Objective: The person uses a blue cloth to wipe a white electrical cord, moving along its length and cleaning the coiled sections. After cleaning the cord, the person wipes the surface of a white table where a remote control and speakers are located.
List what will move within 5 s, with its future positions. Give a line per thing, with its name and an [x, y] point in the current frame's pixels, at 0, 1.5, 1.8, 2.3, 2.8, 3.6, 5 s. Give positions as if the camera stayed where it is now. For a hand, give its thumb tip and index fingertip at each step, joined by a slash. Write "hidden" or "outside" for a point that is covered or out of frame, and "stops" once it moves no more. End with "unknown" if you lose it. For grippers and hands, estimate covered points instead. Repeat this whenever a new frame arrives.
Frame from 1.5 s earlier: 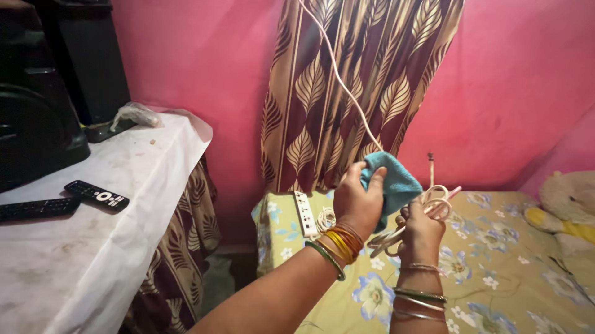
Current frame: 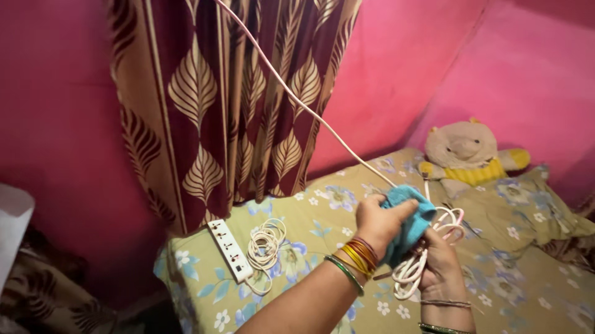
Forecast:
blue cloth: [409, 221] [391, 197] [390, 198] [406, 212] [396, 203] [368, 248] [352, 278]
white coiled cable with metal connector: [428, 246] [422, 244] [421, 243] [429, 239] [421, 233] [423, 221] [444, 294]
left hand: [416, 202]/[405, 204] [393, 180]/[379, 179] [391, 180]/[381, 179] [411, 198]/[402, 194] [401, 188]/[391, 188] [387, 267]/[388, 256] outside/[364, 284]
right hand: [418, 220]/[409, 222] [416, 214]/[411, 216] [415, 215]/[412, 217] [421, 217]/[411, 217] [415, 210]/[410, 210] [418, 205]/[411, 210] [446, 259]/[446, 259]

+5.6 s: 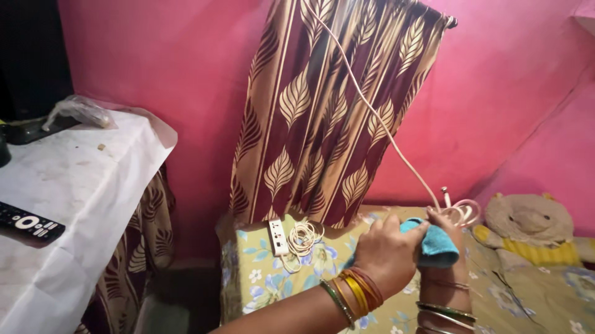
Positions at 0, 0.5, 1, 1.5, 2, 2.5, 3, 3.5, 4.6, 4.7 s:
blue cloth: [432, 243] [397, 246] [436, 218] [421, 212] [407, 218] [446, 208] [372, 206] [378, 184] [394, 184] [383, 170]
white coiled cable with metal connector: [452, 218] [449, 221] [436, 236] [405, 182] [450, 203] [408, 263] [437, 251] [447, 245] [465, 248] [469, 247]
left hand: [415, 245]/[426, 226] [416, 257]/[436, 242] [419, 210]/[431, 201] [474, 228]/[465, 208] [475, 240]/[480, 233] [450, 206]/[444, 194] [427, 204]/[434, 194] [430, 192]/[436, 185] [447, 191]/[451, 186] [432, 171]/[435, 167]
right hand: [431, 208]/[432, 214] [432, 209]/[423, 216] [429, 210]/[428, 208] [444, 229]/[433, 220] [410, 221]/[422, 217] [412, 228]/[425, 226] [440, 224]/[433, 222] [459, 210]/[447, 212] [480, 224]/[465, 224] [486, 222]/[469, 222]

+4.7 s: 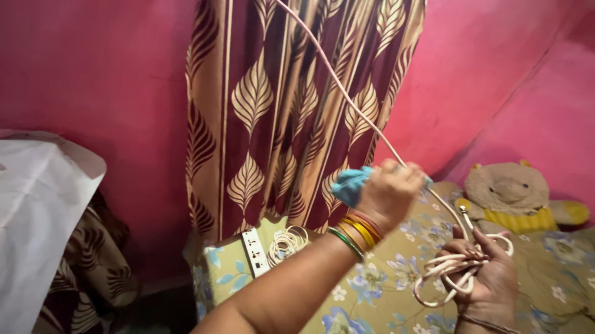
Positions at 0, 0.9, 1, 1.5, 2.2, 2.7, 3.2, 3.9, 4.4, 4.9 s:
blue cloth: [355, 186] [415, 195] [427, 217] [386, 166] [377, 157] [388, 175] [389, 210] [340, 211] [297, 140] [327, 174]
white coiled cable with metal connector: [462, 263] [447, 269] [449, 271] [447, 270] [448, 276] [447, 277] [429, 277] [440, 191] [397, 214] [392, 181]
left hand: [415, 184]/[418, 178] [426, 174]/[389, 164] [436, 199]/[411, 193] [387, 140]/[382, 145] [378, 130]/[371, 134] [389, 149]/[383, 151] [395, 190]/[396, 189] [342, 189]/[345, 186] [300, 112]/[294, 113] [332, 151]/[326, 147]
right hand: [479, 233]/[459, 234] [463, 236]/[447, 236] [462, 237]/[458, 237] [460, 236]/[446, 238] [461, 242]/[446, 243] [462, 244]/[447, 246] [434, 250]/[426, 255] [436, 168]/[435, 166] [391, 197]/[389, 198] [407, 161]/[397, 156]

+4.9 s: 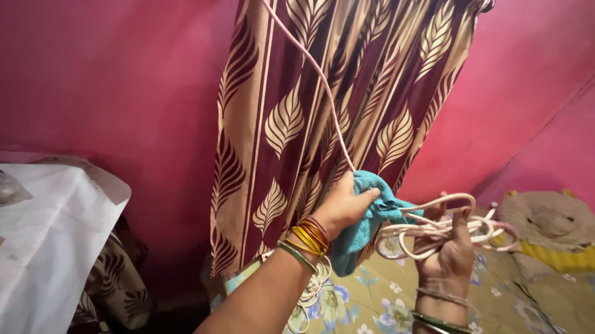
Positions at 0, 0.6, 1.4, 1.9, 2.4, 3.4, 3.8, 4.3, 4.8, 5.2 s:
blue cloth: [370, 213] [283, 216] [324, 124] [340, 150] [348, 121] [345, 162] [336, 177] [350, 172] [342, 171] [330, 143]
white coiled cable with metal connector: [444, 228] [369, 173] [346, 185] [366, 169] [359, 167] [364, 170] [369, 173] [368, 170] [375, 165] [361, 176]
left hand: [377, 189]/[369, 182] [332, 213]/[341, 195] [324, 135]/[319, 113] [331, 160]/[330, 141] [355, 127]/[333, 114] [339, 162]/[335, 149] [339, 179]/[331, 162] [341, 189]/[346, 166] [353, 196]/[347, 181] [341, 154]/[328, 126]
right hand: [465, 209]/[451, 199] [347, 162]/[354, 159] [341, 164]/[339, 157] [361, 162]/[355, 154] [360, 149]/[350, 144] [355, 151]/[343, 155] [361, 158]/[354, 158] [358, 158]/[355, 155] [355, 167]/[350, 168] [359, 157]/[354, 153]

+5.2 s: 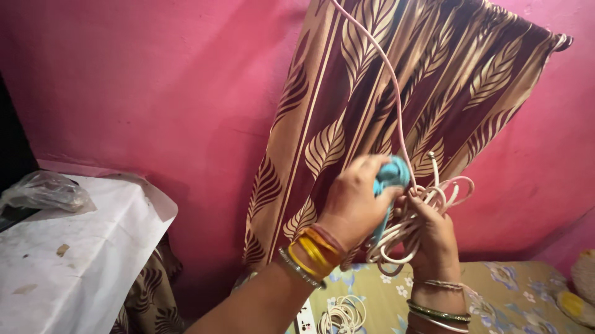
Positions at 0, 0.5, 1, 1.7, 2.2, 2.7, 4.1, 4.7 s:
blue cloth: [390, 181] [386, 168] [391, 172] [386, 179] [427, 181] [420, 180] [360, 187] [361, 187]
white coiled cable with metal connector: [416, 215] [412, 217] [415, 224] [415, 226] [422, 214] [421, 200] [393, 235] [389, 247]
left hand: [401, 193]/[390, 163] [397, 145]/[365, 135] [401, 151]/[370, 143] [398, 152]/[370, 146] [446, 199]/[438, 180] [433, 195]/[429, 183] [422, 184]/[426, 181] [427, 194]/[431, 188]
right hand: [416, 195]/[410, 190] [410, 201]/[406, 200] [409, 202]/[403, 201] [408, 204]/[405, 204] [418, 206]/[404, 197] [408, 204]/[411, 206] [411, 197]/[406, 198] [405, 192]/[400, 187]

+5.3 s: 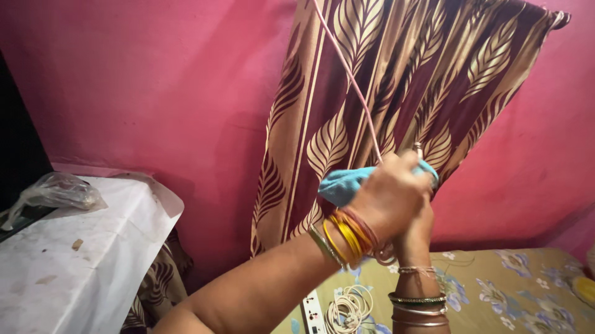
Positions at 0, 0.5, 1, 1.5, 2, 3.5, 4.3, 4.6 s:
blue cloth: [358, 184] [379, 193] [385, 178] [348, 76] [390, 138] [379, 189] [385, 195] [384, 201]
white coiled cable with metal connector: [395, 227] [395, 199] [402, 206] [423, 214] [424, 206] [417, 220] stops
left hand: [416, 189]/[418, 181] [391, 185]/[390, 173] [392, 160]/[369, 150] [350, 42]/[342, 50] [397, 119]/[391, 114] [393, 171]/[383, 165] [400, 175]/[389, 174] [401, 180]/[392, 179]
right hand: [392, 191]/[403, 186] [382, 197]/[397, 188] [390, 203]/[393, 191] [411, 205]/[417, 197] [412, 194]/[418, 194] [406, 207]/[409, 205] [406, 206]/[408, 201] [406, 205]/[409, 200]

